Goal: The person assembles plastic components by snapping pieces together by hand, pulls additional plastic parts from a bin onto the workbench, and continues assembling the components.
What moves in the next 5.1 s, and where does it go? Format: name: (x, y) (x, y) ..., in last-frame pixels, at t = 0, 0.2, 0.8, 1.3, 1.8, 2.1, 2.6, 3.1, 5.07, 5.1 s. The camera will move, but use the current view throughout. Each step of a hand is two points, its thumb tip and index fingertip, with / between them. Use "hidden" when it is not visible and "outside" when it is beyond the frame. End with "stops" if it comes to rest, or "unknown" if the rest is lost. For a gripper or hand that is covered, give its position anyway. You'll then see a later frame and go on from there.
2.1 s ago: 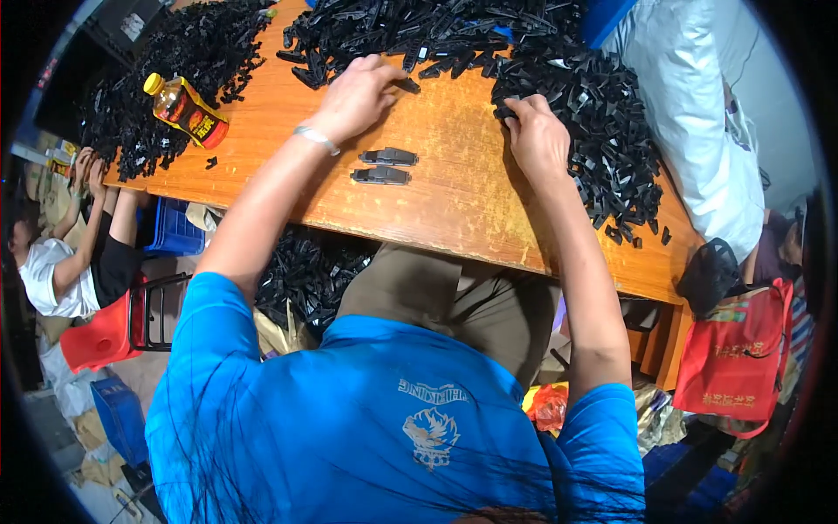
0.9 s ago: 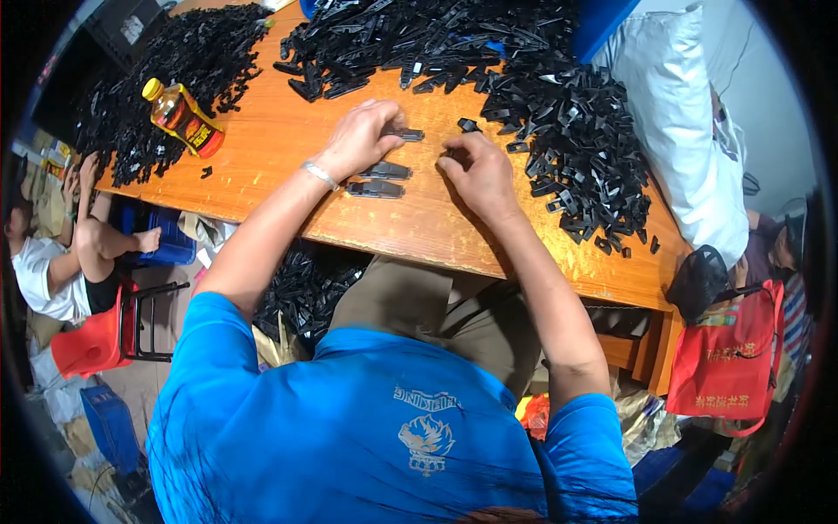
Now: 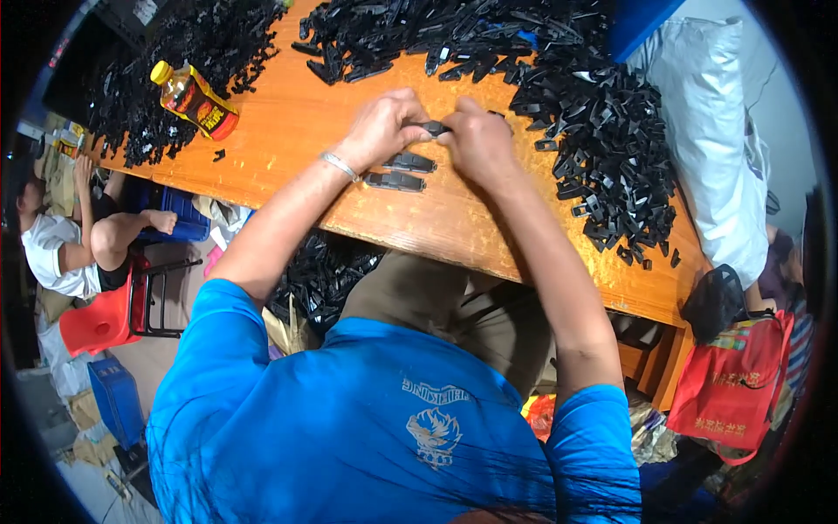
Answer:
long black plastic piece: (429, 127) (433, 140) (428, 159) stops
long black plastic piece: hidden hidden (464, 74) (445, 112) (437, 120) (433, 121) (427, 144) stops
small black plastic cap: (496, 117) (496, 117) (488, 135) (473, 137) (461, 120) hidden hidden hidden hidden hidden
long black plastic piece: hidden hidden hidden hidden hidden hidden (435, 57) (435, 106) (443, 114) (444, 117)
left hand: (425, 138)/(420, 126) (419, 148)/(418, 134) (463, 86)/(454, 73) (446, 101)/(457, 95) (426, 125)/(426, 111) (421, 130)/(423, 121) (438, 72)/(427, 57) (416, 88)/(408, 85) (439, 119)/(436, 110) (437, 120)/(436, 110)
right hand: (446, 140)/(455, 131) (439, 153)/(450, 142) (491, 144)/(494, 128) (472, 147)/(480, 133) (465, 128)/(468, 122) (441, 136)/(451, 132) (489, 141)/(490, 129) (476, 152)/(484, 135) (454, 120)/(459, 109) (453, 126)/(459, 116)

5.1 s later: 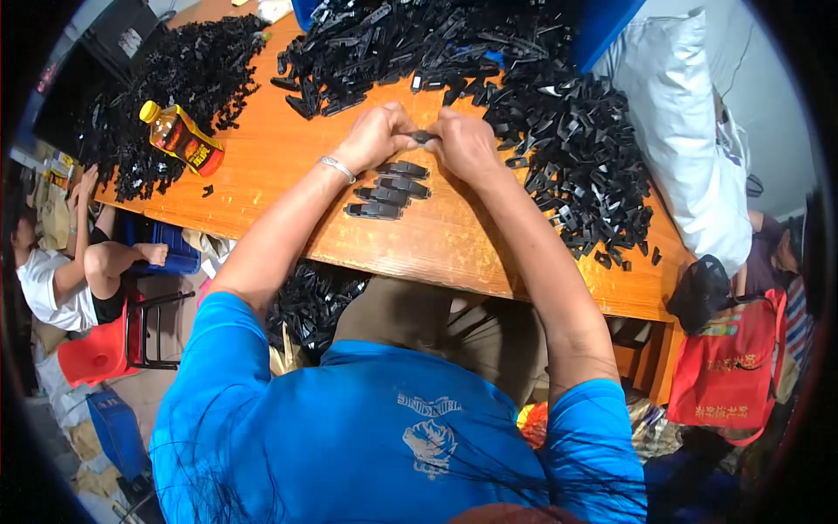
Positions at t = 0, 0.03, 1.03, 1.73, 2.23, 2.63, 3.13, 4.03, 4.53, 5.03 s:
blue plastic bin: (461, 18) (461, 18) (461, 18) (461, 18) (461, 18) (461, 18) outside (456, 11) (451, 17) (447, 33)
handful of black plastic parts: hidden hidden (323, 82) (323, 80) (357, 126) (350, 165) stops
left hand: (414, 142)/(410, 133) (412, 142)/(410, 133) (258, 255)/(263, 244) (347, 64)/(330, 42) (367, 109)/(360, 93) (321, 39)/(303, 26) (360, 43)/(351, 39) (304, 12)/(294, 15) (295, 25)/(288, 25) (277, 42)/(267, 45)
right hand: (428, 141)/(433, 130) (428, 147)/(433, 137) (598, 234)/(622, 218) (558, 205)/(585, 179) unknown

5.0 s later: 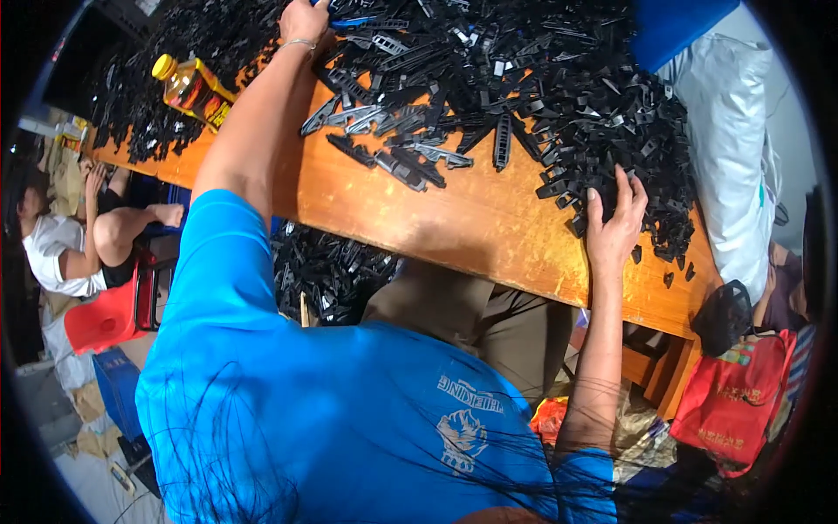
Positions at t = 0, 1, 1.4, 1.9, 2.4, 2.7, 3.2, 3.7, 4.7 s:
blue plastic bin: (517, 13) (515, 50) stops
long black plastic piece: hidden hidden (419, 184) (412, 196) (422, 214) (439, 207) (429, 212) (422, 218) hidden
small black plastic cap: hidden hidden hidden (579, 222) (542, 215) (557, 229) (536, 209) (450, 212) hidden
long black plastic piece: hidden hidden hidden hidden hidden (467, 172) (467, 172) (467, 172) (462, 195)
left hand: (325, 0)/(312, 2) (338, 86)/(334, 52) (406, 191)/(414, 175) (405, 198)/(413, 190) (426, 216)/(441, 209) (431, 217)/(454, 185) (417, 220)/(417, 203) (416, 227)/(412, 214) (455, 209)/(449, 203)
right hand: (595, 192)/(620, 167) (609, 197)/(625, 181) (619, 201)/(627, 191) (576, 231)/(586, 217) (532, 221)/(551, 214) (560, 223)/(567, 210) (528, 218)/(538, 204) (450, 225)/(453, 209) (523, 234)/(533, 218)

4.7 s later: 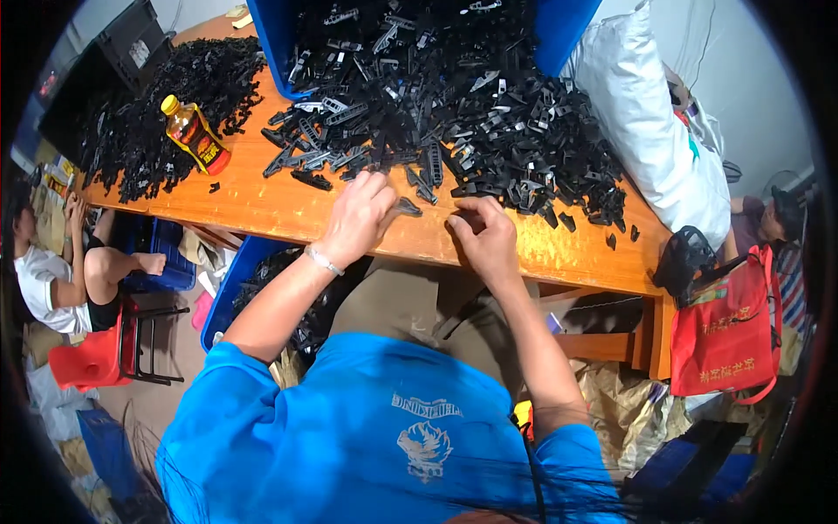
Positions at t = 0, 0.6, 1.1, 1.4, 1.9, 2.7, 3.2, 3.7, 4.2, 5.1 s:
long black plastic piece: (403, 206) (395, 202) (383, 219) (374, 216) hidden hidden hidden hidden hidden hidden
small black plastic cap: (463, 216) (459, 218) (404, 211) hidden hidden hidden hidden hidden hidden hidden
long black plastic piece: (422, 186) (422, 186) (422, 186) (422, 186) (428, 187) (412, 208) (404, 206) (359, 224) hidden hidden
small black plastic cap: hidden hidden hidden hidden (463, 184) (461, 201) (425, 202) hidden hidden hidden
long black plastic piece: hidden hidden hidden hidden hidden (399, 160) (399, 160) (399, 160) (399, 160) (390, 208)
left hand: (396, 210)/(389, 203) (397, 218)/(386, 207) (375, 230)/(369, 216) (366, 228)/(361, 217) (406, 198)/(417, 181) (405, 206)/(401, 197) (392, 213)/(387, 200) (344, 230)/(344, 218) (363, 185)/(361, 169) (380, 218)/(378, 202)
right hand: (457, 220)/(462, 205) (460, 228)/(467, 216) (408, 222)/(409, 206) (386, 227)/(386, 215) (463, 187)/(469, 183) (458, 208)/(465, 197) (430, 211)/(430, 201) (426, 218)/(428, 210) (477, 196)/(482, 187) (470, 195)/(476, 183)

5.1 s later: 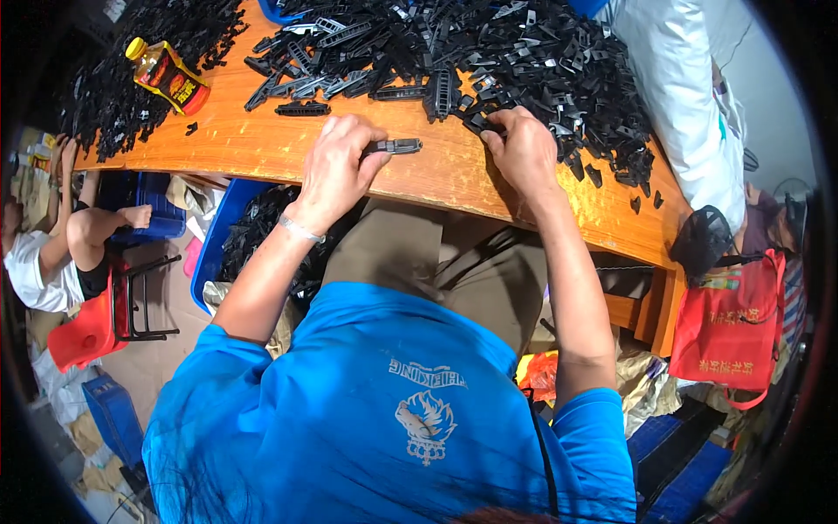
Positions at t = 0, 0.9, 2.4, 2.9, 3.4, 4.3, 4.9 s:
small black plastic cap: (492, 127) (429, 144) hidden hidden hidden hidden hidden
long black plastic piece: (399, 93) (399, 93) (410, 82) (407, 143) (382, 143) hidden hidden
small black plastic cap: hidden hidden (478, 123) (465, 151) (412, 135) hidden hidden
long black plastic piece: (302, 109) (302, 109) (302, 109) (302, 109) (302, 109) (300, 112) (302, 145)
small black plastic cap: hidden hidden hidden hidden hidden (521, 147) (436, 160)
left hand: (381, 156)/(380, 138) (377, 155)/(373, 142) (398, 95)/(402, 87) (399, 162)/(387, 147) (375, 152)/(369, 139) (312, 114)/(303, 98) (304, 137)/(290, 142)
right hand: (488, 135)/(495, 122) (432, 156)/(434, 142) (477, 133)/(481, 116) (460, 158)/(467, 146) (418, 143)/(416, 131) (517, 153)/(525, 142) (441, 170)/(446, 154)

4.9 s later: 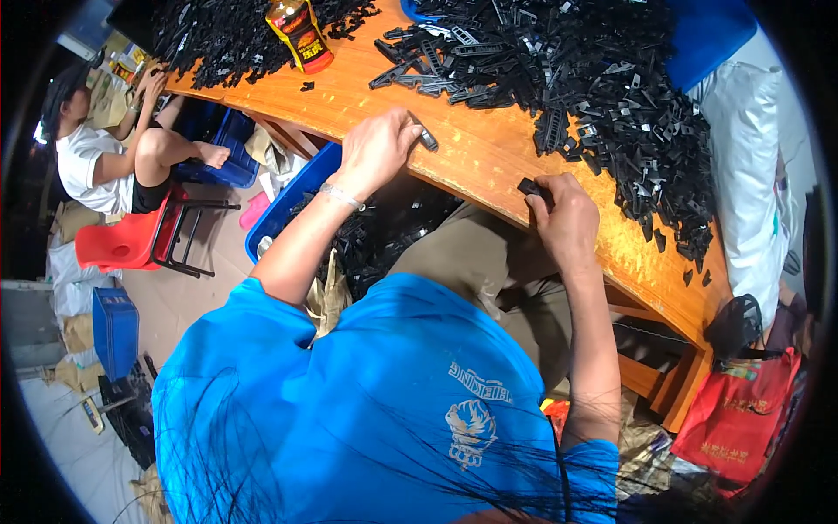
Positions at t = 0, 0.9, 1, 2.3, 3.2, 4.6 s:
long black plastic piece: (423, 135) (449, 150) (449, 150) hidden hidden hidden
small black plastic cap: (532, 187) (481, 156) (481, 155) hidden hidden hidden
long black plastic piece: hidden hidden hidden (445, 92) (448, 99) (467, 161)
small black plastic cap: hidden hidden hidden (564, 165) (580, 190) (497, 165)
left hand: (420, 130)/(404, 130) (447, 161)/(445, 145) (447, 160)/(446, 145) (445, 103)/(443, 93) (445, 107)/(441, 90) (454, 167)/(462, 151)
right hand: (534, 197)/(542, 184) (487, 168)/(490, 157) (487, 166)/(489, 156) (570, 173)/(571, 161) (582, 194)/(585, 183) (499, 176)/(503, 160)

